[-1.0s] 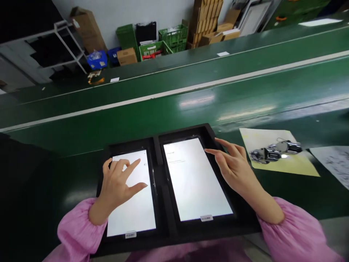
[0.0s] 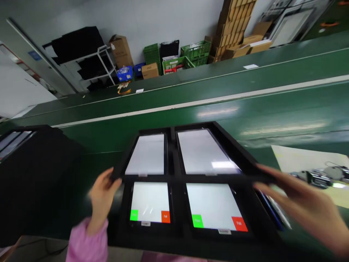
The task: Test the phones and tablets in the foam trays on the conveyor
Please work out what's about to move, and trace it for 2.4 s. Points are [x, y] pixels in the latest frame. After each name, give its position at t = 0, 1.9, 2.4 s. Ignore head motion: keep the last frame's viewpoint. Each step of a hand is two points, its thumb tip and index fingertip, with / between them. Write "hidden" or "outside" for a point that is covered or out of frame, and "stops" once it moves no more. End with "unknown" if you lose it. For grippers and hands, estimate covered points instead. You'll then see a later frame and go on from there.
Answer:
black foam tray with two tablets: [177, 153] [207, 125] [207, 125]
clear protective screen film: [214, 207] [201, 202] [201, 169]
left hand: [124, 179]/[115, 172] [168, 177]/[172, 180] [163, 158]/[162, 158]

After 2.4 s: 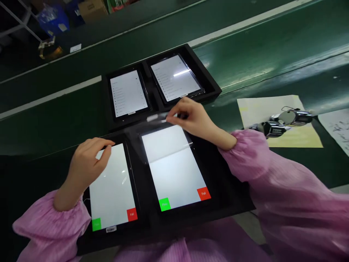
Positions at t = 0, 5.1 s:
clear protective screen film: [166, 142] [171, 164]
clear protective screen film: [112, 188] [90, 162]
left hand: [112, 146]/[116, 145] [31, 221]/[32, 220]
right hand: [168, 119]/[170, 121] [119, 148]/[127, 153]

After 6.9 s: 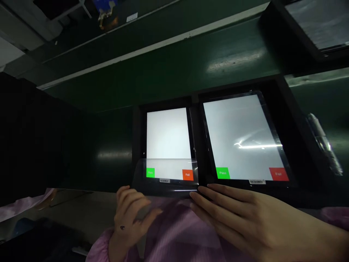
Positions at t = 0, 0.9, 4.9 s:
clear protective screen film: [166, 177] [168, 149] [168, 149]
left hand: [154, 200]/[149, 203] [145, 181]/[145, 164] [134, 173]/[136, 161]
right hand: [220, 222]/[193, 208] [251, 177]/[235, 164] [251, 186]/[235, 177]

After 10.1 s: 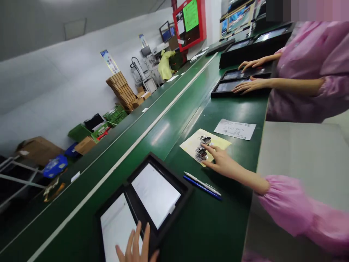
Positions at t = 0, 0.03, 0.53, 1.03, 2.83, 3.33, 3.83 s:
black foam tray with two tablets: [136, 207] [135, 206] [120, 179] stops
metal date stamp: [201, 154] [201, 154] [171, 189] [110, 254] hidden hidden [129, 228]
right hand: [201, 158]/[201, 146] [200, 158]/[200, 145] [167, 203]/[167, 181] [98, 250]/[101, 251] unknown

